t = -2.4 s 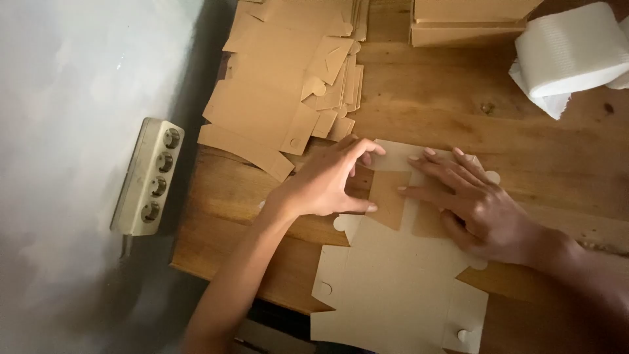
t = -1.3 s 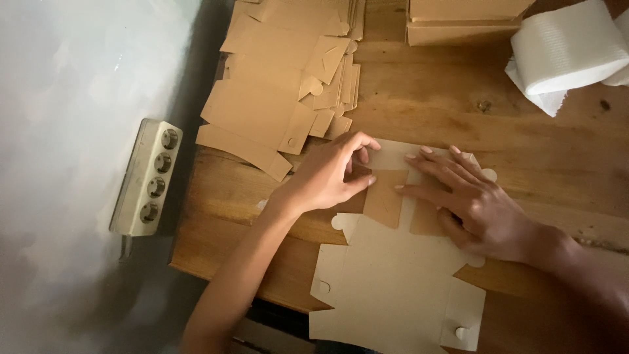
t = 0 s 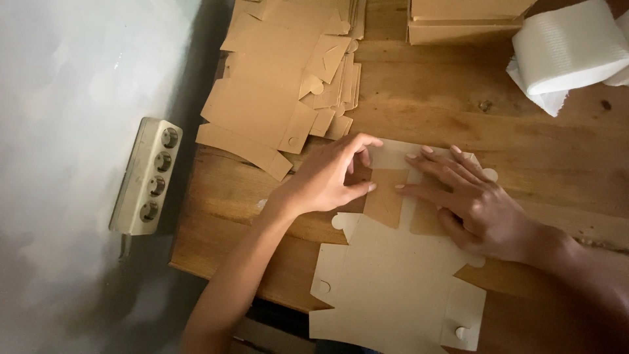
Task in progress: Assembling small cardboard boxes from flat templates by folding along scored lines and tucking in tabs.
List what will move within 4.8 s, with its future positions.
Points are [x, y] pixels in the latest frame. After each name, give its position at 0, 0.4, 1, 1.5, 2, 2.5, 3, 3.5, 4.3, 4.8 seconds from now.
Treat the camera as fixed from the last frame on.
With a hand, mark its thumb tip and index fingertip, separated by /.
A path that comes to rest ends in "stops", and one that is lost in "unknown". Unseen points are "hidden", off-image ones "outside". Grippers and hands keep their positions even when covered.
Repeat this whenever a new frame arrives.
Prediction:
brown and white cardboard box template: [406, 246] [405, 245] [407, 245] [407, 244] [407, 250] [406, 257] [433, 263] [442, 234] [427, 261] [426, 247]
left hand: [374, 190]/[378, 149] [376, 175]/[377, 150] [369, 204]/[381, 149] [369, 206]/[380, 150] [371, 185]/[378, 149] [372, 228]/[382, 169] [405, 276]/[367, 147] [373, 168]/[391, 171] [435, 244]/[449, 178] [433, 240]/[452, 196]
right hand: [441, 204]/[400, 189] [442, 205]/[401, 189] [443, 204]/[402, 189] [445, 206]/[403, 189] [456, 203]/[425, 195] [457, 191]/[436, 182] [419, 239]/[411, 229] [525, 270]/[519, 191] [500, 194]/[500, 194] [461, 227]/[454, 158]

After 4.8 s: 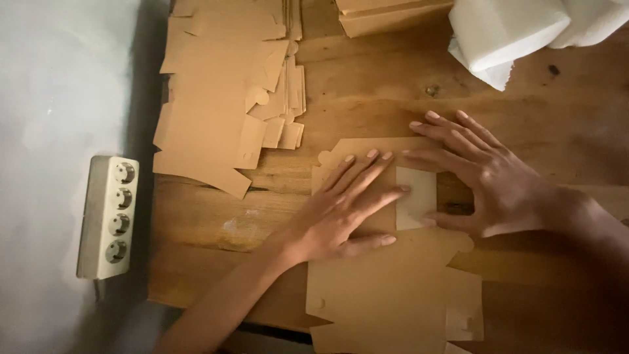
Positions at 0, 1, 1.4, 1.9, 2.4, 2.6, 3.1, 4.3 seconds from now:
right hand: [424, 221]/[404, 153] [430, 181]/[412, 147] [425, 215]/[409, 147] [424, 205]/[409, 148] [430, 180]/[413, 146] [431, 183]/[411, 149] [429, 206]/[409, 150] [426, 181]/[412, 147]

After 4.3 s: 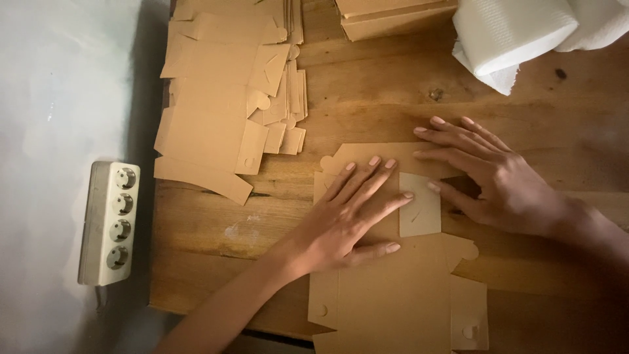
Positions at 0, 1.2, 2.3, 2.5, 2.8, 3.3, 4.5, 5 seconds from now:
brown and white cardboard box template: [393, 253] [393, 252] [394, 256] [392, 260] [395, 261] [385, 266] [409, 256] [412, 260]
left hand: [398, 248]/[412, 194] [398, 248]/[413, 194] [353, 213]/[338, 146] [328, 220]/[314, 173] [326, 224]/[310, 180] [334, 239]/[344, 169] [365, 217]/[370, 158] [368, 242]/[372, 155]
right hand: [429, 187]/[415, 154] [429, 212]/[413, 157] [431, 221]/[413, 154] [434, 234]/[410, 154] [433, 207]/[409, 157] [428, 216]/[373, 174] [429, 231]/[373, 219] [443, 226]/[378, 220]

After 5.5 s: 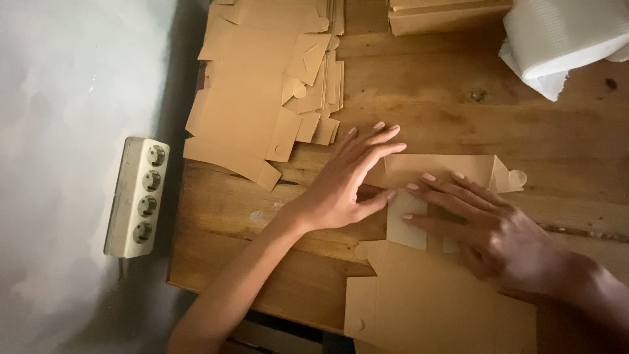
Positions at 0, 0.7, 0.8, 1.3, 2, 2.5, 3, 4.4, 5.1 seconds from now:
brown and white cardboard box template: [442, 261] [443, 260] [442, 260] [444, 262] [446, 263] [444, 264] [444, 263] [443, 264] [406, 328]
left hand: [396, 193]/[404, 149] [397, 227]/[403, 147] [397, 234]/[404, 148] [400, 217]/[407, 149] [402, 219]/[411, 150] [398, 242]/[407, 148] [397, 203]/[407, 151] [396, 225]/[410, 165] [325, 169]/[390, 161]
right hand: [471, 233]/[409, 218] [469, 234]/[408, 216] [469, 239]/[410, 217] [476, 243]/[406, 216] [463, 234]/[409, 218] [457, 231]/[414, 216] [460, 233]/[411, 215] [459, 229]/[420, 208] [411, 310]/[423, 305]

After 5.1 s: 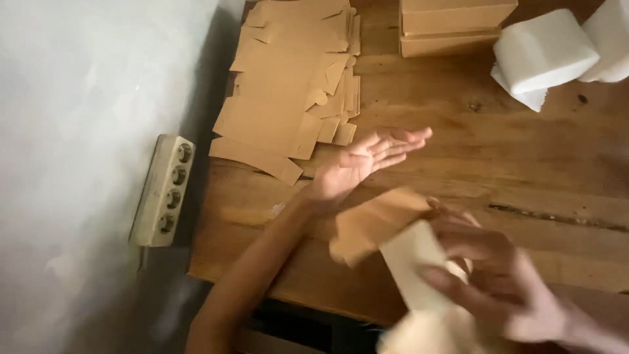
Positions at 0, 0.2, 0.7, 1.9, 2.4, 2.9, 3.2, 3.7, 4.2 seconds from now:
brown and white cardboard box template: [428, 290] [437, 275] [430, 244] [416, 167] [410, 167] [413, 164] [411, 165] stops
left hand: [360, 150]/[413, 145] [359, 149]/[424, 173] [404, 174]/[389, 166] [476, 193]/[480, 134] [471, 210]/[477, 142] stops
right hand: [432, 272]/[441, 271] [510, 244]/[504, 236] [521, 237]/[518, 244] [531, 160]/[517, 144] [477, 169]/[481, 121] [475, 195]/[480, 111] [478, 173]/[482, 109] [485, 143]/[481, 111] [483, 163]/[481, 112]

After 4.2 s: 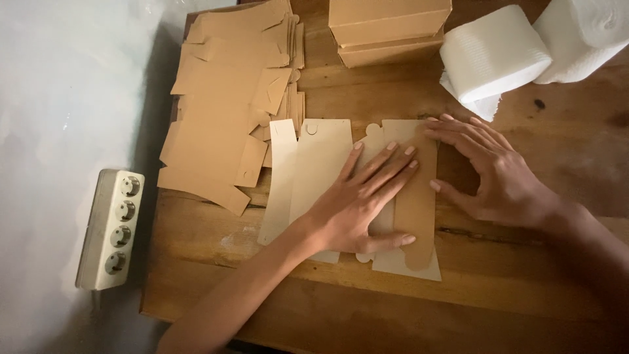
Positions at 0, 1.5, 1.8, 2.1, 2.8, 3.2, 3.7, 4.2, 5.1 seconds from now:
right hand: [431, 185]/[425, 131] [430, 168]/[426, 126] [430, 165]/[427, 126] [425, 199]/[422, 129] [425, 221]/[419, 131] [426, 184]/[426, 128] [428, 163]/[426, 131] [426, 214]/[422, 133] [425, 203]/[424, 130]

